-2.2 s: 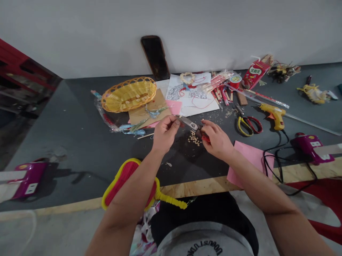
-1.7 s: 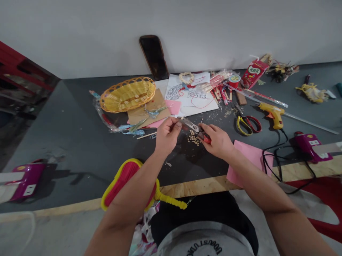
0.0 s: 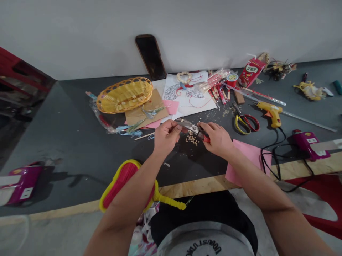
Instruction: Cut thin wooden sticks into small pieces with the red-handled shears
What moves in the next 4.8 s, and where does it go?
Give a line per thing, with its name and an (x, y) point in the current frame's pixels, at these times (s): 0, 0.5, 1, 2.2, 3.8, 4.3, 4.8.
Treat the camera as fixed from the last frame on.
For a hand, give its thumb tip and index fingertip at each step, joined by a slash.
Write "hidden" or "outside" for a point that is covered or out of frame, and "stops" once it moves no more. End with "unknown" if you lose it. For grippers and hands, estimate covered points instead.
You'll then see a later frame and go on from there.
left hand: (184, 124)/(181, 130) (183, 123)/(181, 129) (184, 124)/(181, 130) (183, 125)/(180, 131) (195, 132)/(191, 137) unknown

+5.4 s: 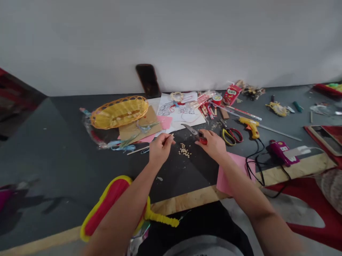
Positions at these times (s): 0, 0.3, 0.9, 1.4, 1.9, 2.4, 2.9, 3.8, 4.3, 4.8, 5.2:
red-handled shears: (197, 135) (202, 132) (206, 137) (206, 137) (206, 137) (204, 138) (221, 115) (192, 141) (188, 144) stops
right hand: (198, 141)/(200, 131) (201, 141)/(205, 131) (212, 112)/(212, 110) (210, 110)/(210, 111) (192, 143)/(188, 145) (206, 144)/(209, 140) (213, 125)/(219, 129) (197, 147)/(192, 144) (194, 150)/(189, 147) (197, 153)/(190, 140) (196, 154)/(187, 141)

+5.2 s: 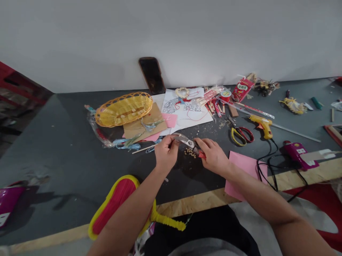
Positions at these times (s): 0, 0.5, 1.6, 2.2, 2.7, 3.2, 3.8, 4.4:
left hand: (178, 138)/(181, 139) (181, 138)/(184, 143) (182, 141)/(184, 143) (181, 140)/(184, 145) (182, 139)/(183, 141) (180, 139)/(182, 141) (181, 139)/(182, 142) (182, 140)/(184, 144)

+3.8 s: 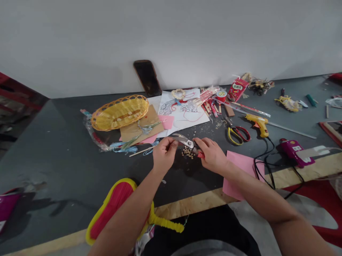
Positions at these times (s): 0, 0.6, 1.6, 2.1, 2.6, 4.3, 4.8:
red-handled shears: (193, 147) (194, 148) (194, 147) (194, 148) (194, 146) (206, 131) (207, 131)
left hand: (178, 141)/(179, 143) (178, 142)/(181, 146) (179, 141)/(182, 147) (180, 140)/(181, 144) (179, 141)/(181, 144) (191, 159)/(192, 154) unknown
right hand: (201, 154)/(192, 141) (203, 154)/(191, 138) (203, 155)/(191, 138) (203, 155)/(191, 137) (203, 155)/(192, 138) (209, 141)/(206, 124) (210, 140)/(206, 124)

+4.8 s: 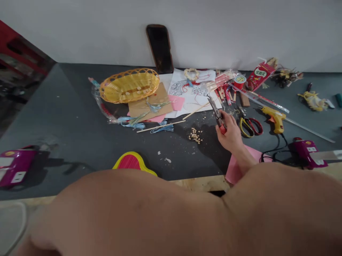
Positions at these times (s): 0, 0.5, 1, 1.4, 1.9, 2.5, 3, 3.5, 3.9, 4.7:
red-handled shears: (218, 117) (218, 117) (215, 117) (206, 128) (203, 131) (201, 133) stops
right hand: (219, 127)/(219, 111) (218, 127)/(217, 110) (217, 130)/(215, 112) (212, 136)/(205, 119) (211, 139)/(203, 121) (208, 140)/(199, 127) (211, 141)/(201, 122) (208, 140)/(199, 127) (210, 140)/(201, 123) (209, 141)/(200, 127)

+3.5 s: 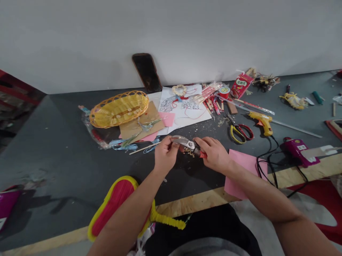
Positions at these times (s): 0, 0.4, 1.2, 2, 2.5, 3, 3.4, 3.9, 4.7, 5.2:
red-handled shears: (194, 147) (195, 146) (195, 147) (195, 148) (196, 148) (196, 148) (195, 149) (207, 130) (217, 124) (220, 130)
left hand: (180, 139)/(182, 142) (179, 140)/(180, 142) (180, 141)/(181, 144) (180, 140)/(182, 146) (180, 141)/(181, 144) (180, 141)/(182, 146) (179, 141)/(183, 144) (176, 138)/(179, 140) (176, 138)/(179, 136) (176, 137)/(179, 136)
right hand: (203, 152)/(192, 140) (205, 151)/(193, 136) (203, 153)/(193, 140) (204, 154)/(192, 139) (205, 154)/(193, 140) (205, 155)/(193, 139) (204, 154)/(192, 141) (208, 139)/(208, 123) (209, 128)/(205, 125) (198, 134)/(194, 134)

